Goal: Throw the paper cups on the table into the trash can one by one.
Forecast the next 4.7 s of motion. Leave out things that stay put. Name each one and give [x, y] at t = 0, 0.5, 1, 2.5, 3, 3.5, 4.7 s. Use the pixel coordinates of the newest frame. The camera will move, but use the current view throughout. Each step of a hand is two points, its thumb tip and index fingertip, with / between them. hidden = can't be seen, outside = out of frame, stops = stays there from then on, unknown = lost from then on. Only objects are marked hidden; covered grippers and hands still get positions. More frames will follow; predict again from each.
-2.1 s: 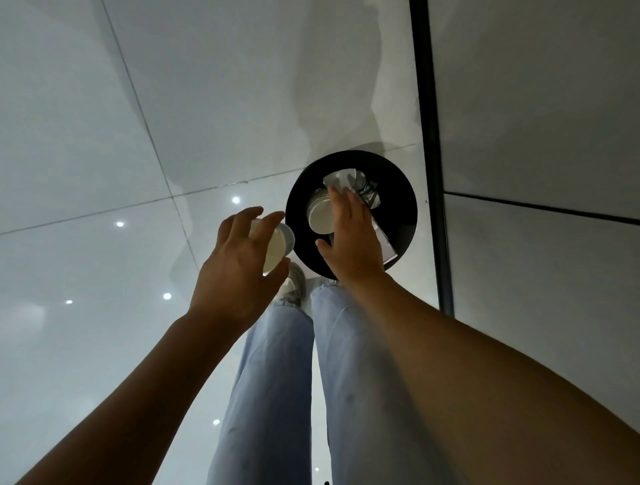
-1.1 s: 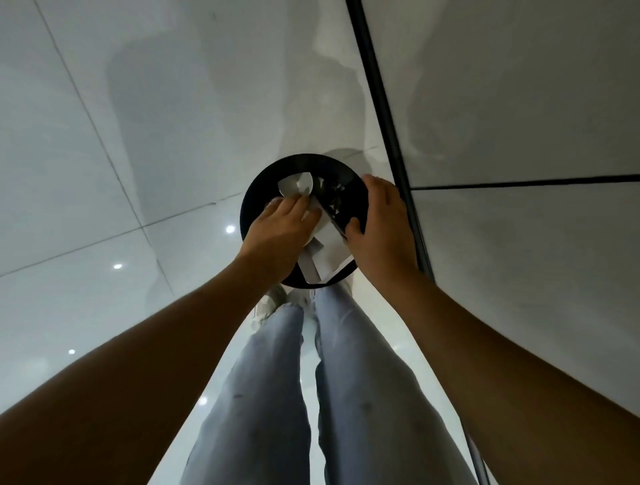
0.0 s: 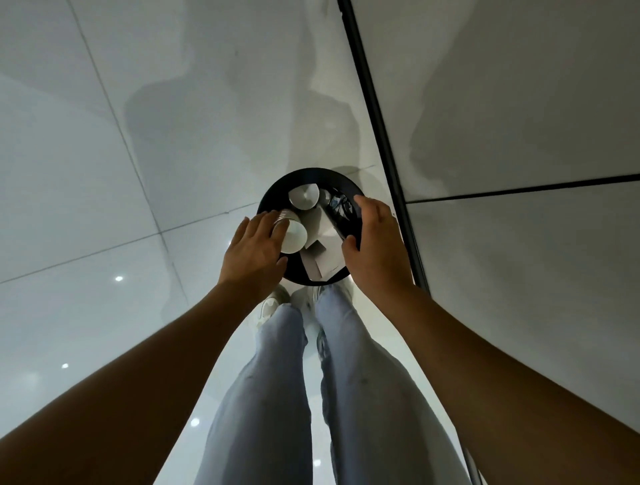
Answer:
left hand: [289, 256]/[285, 215] [88, 441]/[62, 338] unknown
right hand: [349, 233]/[358, 194] [231, 359]/[222, 250] unknown

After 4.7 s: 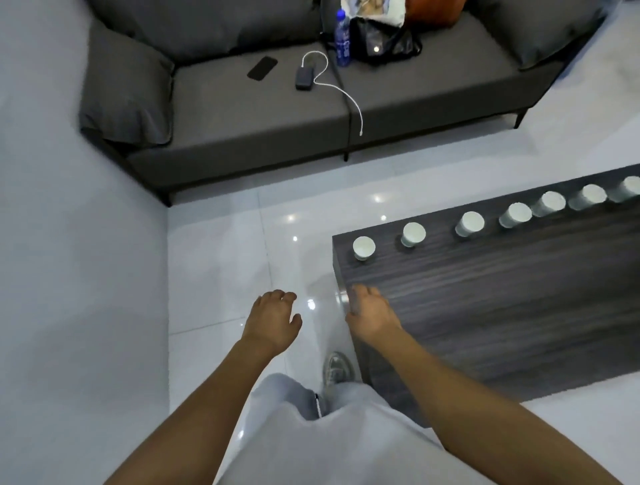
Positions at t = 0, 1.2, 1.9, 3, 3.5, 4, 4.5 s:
white paper cup: [364, 249] [364, 249] [365, 247] [445, 178] [545, 98] outside outside
white paper cup: [413, 235] [413, 235] [413, 236] [449, 153] [527, 76] outside outside
left hand: [297, 309]/[293, 291] [396, 200]/[404, 198] [411, 225]/[428, 232] [448, 132]/[468, 142] [541, 48]/[561, 55] outside outside
right hand: [351, 311]/[357, 287] [378, 241]/[398, 246] [371, 233]/[378, 256] [442, 158]/[465, 171] [544, 75]/[571, 85] outside outside

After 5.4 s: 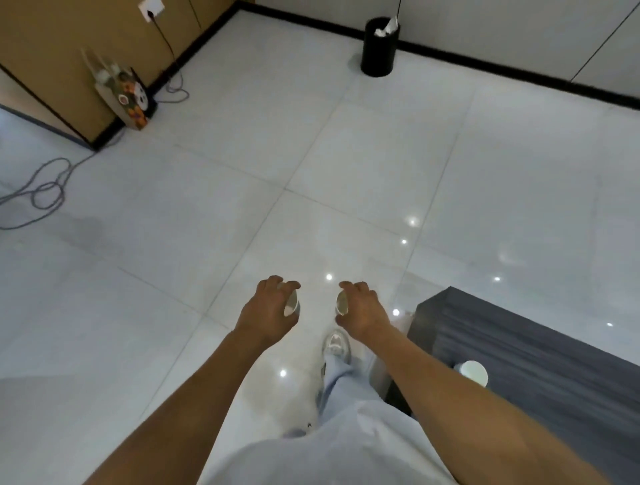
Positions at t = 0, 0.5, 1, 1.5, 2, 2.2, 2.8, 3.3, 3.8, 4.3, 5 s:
white paper cup: [342, 303] [351, 153] [363, 62] outside outside outside outside outside [384, 24] [382, 28] hidden
white paper cup: [292, 304] [307, 146] [324, 38] outside outside outside outside outside [385, 1] [386, 4] [385, 24]
left hand: [297, 308]/[297, 279] [311, 153]/[314, 136] [325, 44]/[332, 34] outside outside outside outside outside [382, 7]/[390, 7] [383, 10]/[390, 10] [381, 29]/[390, 32]
right hand: [339, 316]/[342, 283] [346, 159]/[353, 140] [357, 65]/[366, 53] outside outside outside outside outside [381, 22]/[390, 26] [376, 26]/[390, 29] [384, 35]/[394, 38]

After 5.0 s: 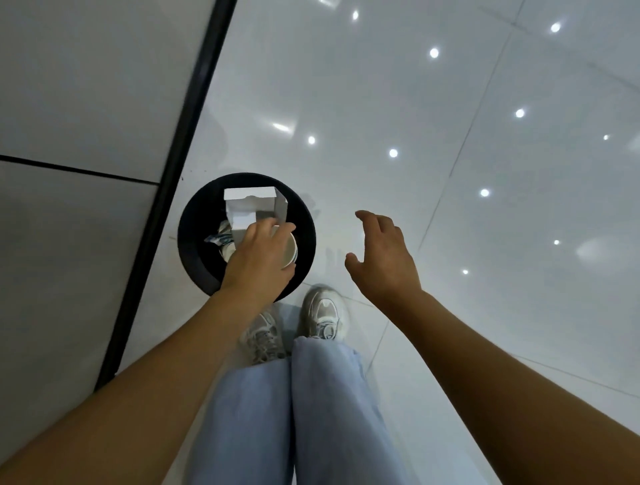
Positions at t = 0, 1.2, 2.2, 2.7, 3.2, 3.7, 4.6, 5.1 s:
white paper cup: [285, 249] [272, 253] stops

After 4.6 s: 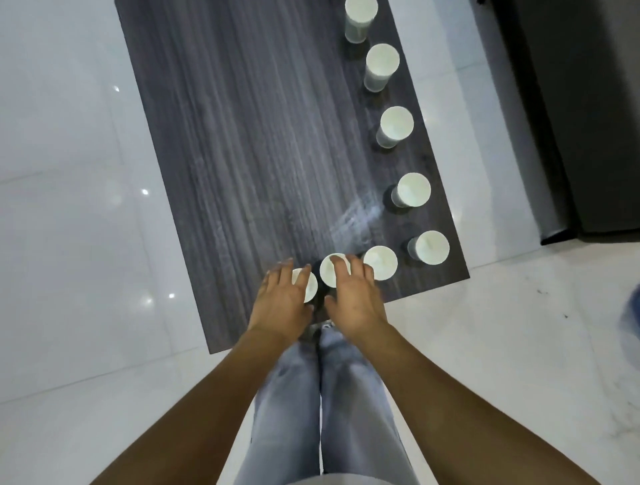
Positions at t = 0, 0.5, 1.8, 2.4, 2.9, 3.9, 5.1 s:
white paper cup: [305, 285] [307, 284] [137, 479] outside outside outside outside
white paper cup: [335, 270] [333, 270] [191, 389] outside outside outside outside
left hand: [310, 300]/[306, 259] [311, 295]/[310, 264] outside/[107, 445] outside outside outside outside
right hand: [332, 294]/[333, 256] [329, 287]/[331, 250] [189, 421]/[155, 383] outside outside outside outside

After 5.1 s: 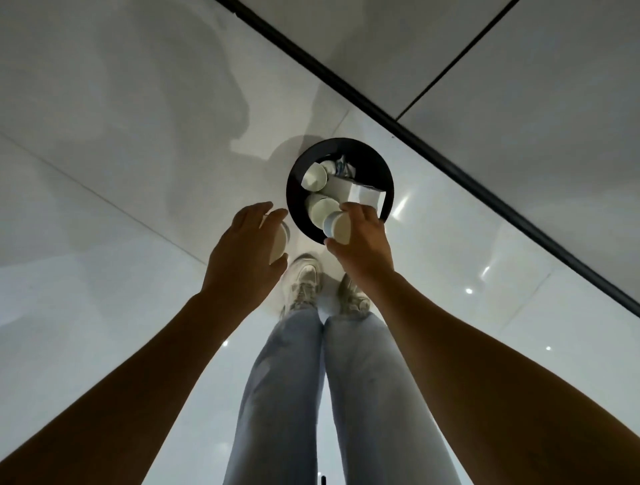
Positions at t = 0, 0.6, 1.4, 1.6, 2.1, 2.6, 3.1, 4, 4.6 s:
white paper cup: [279, 240] [281, 220] [333, 209] [337, 214] [330, 220] [323, 225] [323, 225] hidden hidden
white paper cup: [338, 227] [321, 213] hidden hidden hidden hidden hidden hidden hidden
left hand: [289, 255]/[280, 210] [289, 230]/[282, 194] [340, 230]/[350, 204] [340, 237]/[350, 203] [378, 282]/[391, 229] outside outside outside outside
right hand: [327, 238]/[343, 204] [311, 227]/[329, 189] [388, 231]/[402, 203] [381, 236]/[393, 208] [418, 314]/[438, 267] outside outside outside outside

